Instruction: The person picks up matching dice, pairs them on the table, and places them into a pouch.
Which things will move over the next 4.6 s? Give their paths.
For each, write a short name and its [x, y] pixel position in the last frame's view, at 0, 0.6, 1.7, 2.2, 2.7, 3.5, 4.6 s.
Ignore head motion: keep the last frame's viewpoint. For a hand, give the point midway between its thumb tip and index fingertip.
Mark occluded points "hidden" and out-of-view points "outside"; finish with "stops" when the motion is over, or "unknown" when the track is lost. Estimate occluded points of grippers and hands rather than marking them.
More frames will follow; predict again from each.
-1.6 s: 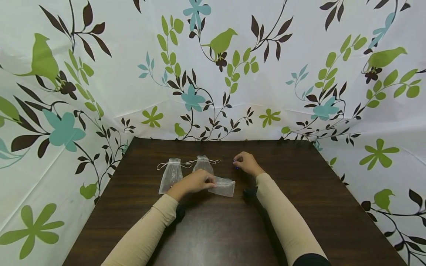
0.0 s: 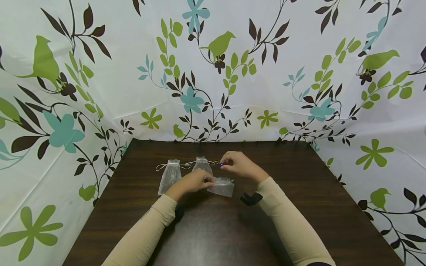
small blue die: [222, 165] [221, 171] [220, 192] stops
right hand: [219, 168] [218, 175] [227, 163] [238, 165] [234, 169] stops

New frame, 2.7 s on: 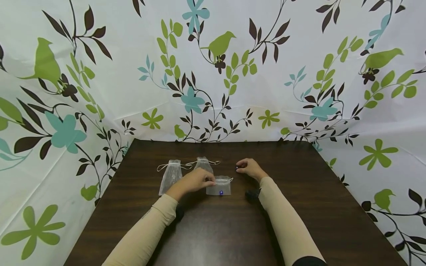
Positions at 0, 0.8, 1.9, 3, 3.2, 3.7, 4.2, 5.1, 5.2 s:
small blue die: [238, 168] [237, 168] [238, 167] [231, 159] [229, 159] [226, 159] [224, 165] [222, 189] [223, 188]
right hand: [235, 170] [236, 171] [237, 170] [228, 162] [227, 162] [224, 163] [221, 169] [224, 181] [224, 181]

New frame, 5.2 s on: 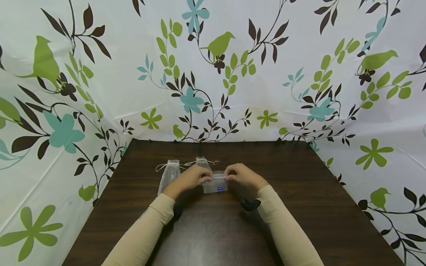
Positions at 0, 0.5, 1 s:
clear plastic zip bag: [216, 183] [220, 191] [220, 188]
small blue die: [220, 188] [223, 208] [219, 203]
small blue die: [222, 188] [226, 206] [227, 204]
left hand: [210, 181] [214, 177] [209, 172]
right hand: [224, 180] [230, 181] [229, 172]

